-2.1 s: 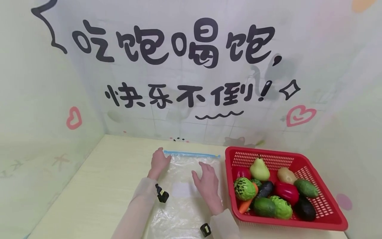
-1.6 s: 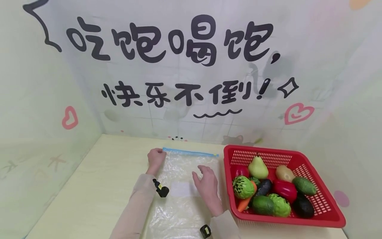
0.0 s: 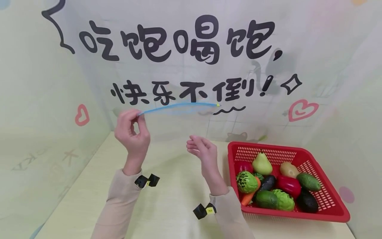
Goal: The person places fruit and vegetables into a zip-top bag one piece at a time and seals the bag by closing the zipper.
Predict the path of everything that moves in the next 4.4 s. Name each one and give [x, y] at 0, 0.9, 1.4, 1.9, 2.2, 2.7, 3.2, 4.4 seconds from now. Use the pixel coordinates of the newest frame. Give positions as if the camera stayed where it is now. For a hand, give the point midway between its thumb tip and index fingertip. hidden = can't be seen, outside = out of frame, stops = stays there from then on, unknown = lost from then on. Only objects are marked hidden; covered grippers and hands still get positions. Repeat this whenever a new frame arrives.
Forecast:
clear zip-top bag with blue zipper: [174, 146] [176, 160] [173, 168] [173, 171] [173, 169] [170, 168] [174, 169] [175, 168]
left hand: [137, 113] [168, 177] [183, 187] [178, 180] [168, 164] [157, 155] [173, 164] [172, 162]
right hand: [186, 137] [196, 160] [192, 176] [195, 185] [197, 189] [197, 189] [196, 184] [240, 179]

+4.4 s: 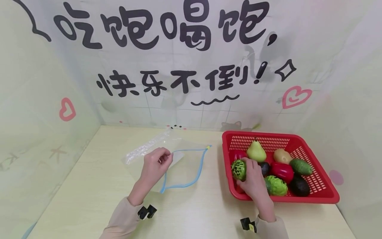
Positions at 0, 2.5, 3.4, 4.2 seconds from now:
dark-tipped green artichoke: [240, 170] [172, 152] stops
smooth green avocado: [260, 187] [260, 187] [259, 184] [264, 174]
right hand: [235, 170] [172, 171] [251, 176] [256, 173]

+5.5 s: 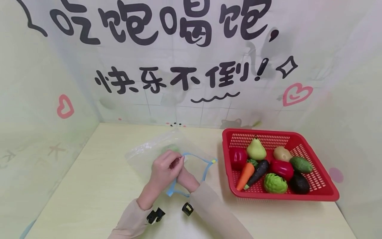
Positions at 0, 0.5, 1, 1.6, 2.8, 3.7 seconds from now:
light green artichoke: [275, 184] [275, 184] [275, 184] [275, 184] [272, 181] [269, 169]

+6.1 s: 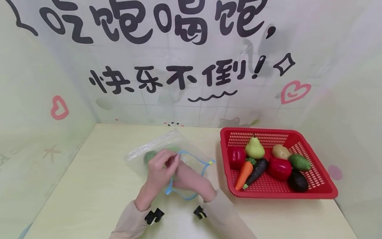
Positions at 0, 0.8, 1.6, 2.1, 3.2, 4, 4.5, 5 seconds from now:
orange carrot: [243, 175] [243, 175] [241, 177] [243, 174] [242, 163] [179, 173] [146, 168] [144, 169]
right hand: [164, 170] [230, 165] [234, 175] [232, 183] [243, 164] [170, 173] [163, 167] unknown

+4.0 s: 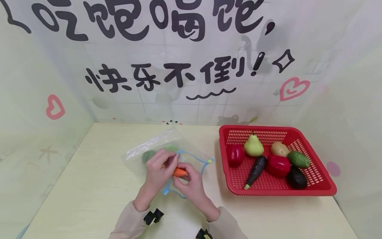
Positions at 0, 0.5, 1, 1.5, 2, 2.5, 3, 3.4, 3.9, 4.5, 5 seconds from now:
orange carrot: [177, 172] [144, 168] stops
dark purple eggplant: [257, 171] [257, 171] [257, 171] [257, 171] [253, 170] [253, 171] [253, 171] [255, 162] [264, 161] [221, 181] [192, 176]
right hand: [169, 172] [162, 166] unknown

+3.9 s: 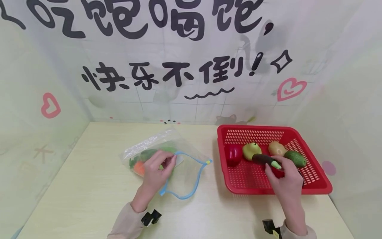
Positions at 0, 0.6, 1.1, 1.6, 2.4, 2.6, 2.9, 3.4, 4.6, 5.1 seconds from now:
dark purple eggplant: [264, 160] [223, 180] [193, 175] [185, 163] [181, 155] [180, 157] stops
right hand: [264, 162] [226, 182] [192, 181] [181, 168] [173, 162] [171, 168] [188, 182] [246, 161] [270, 163] [269, 164]

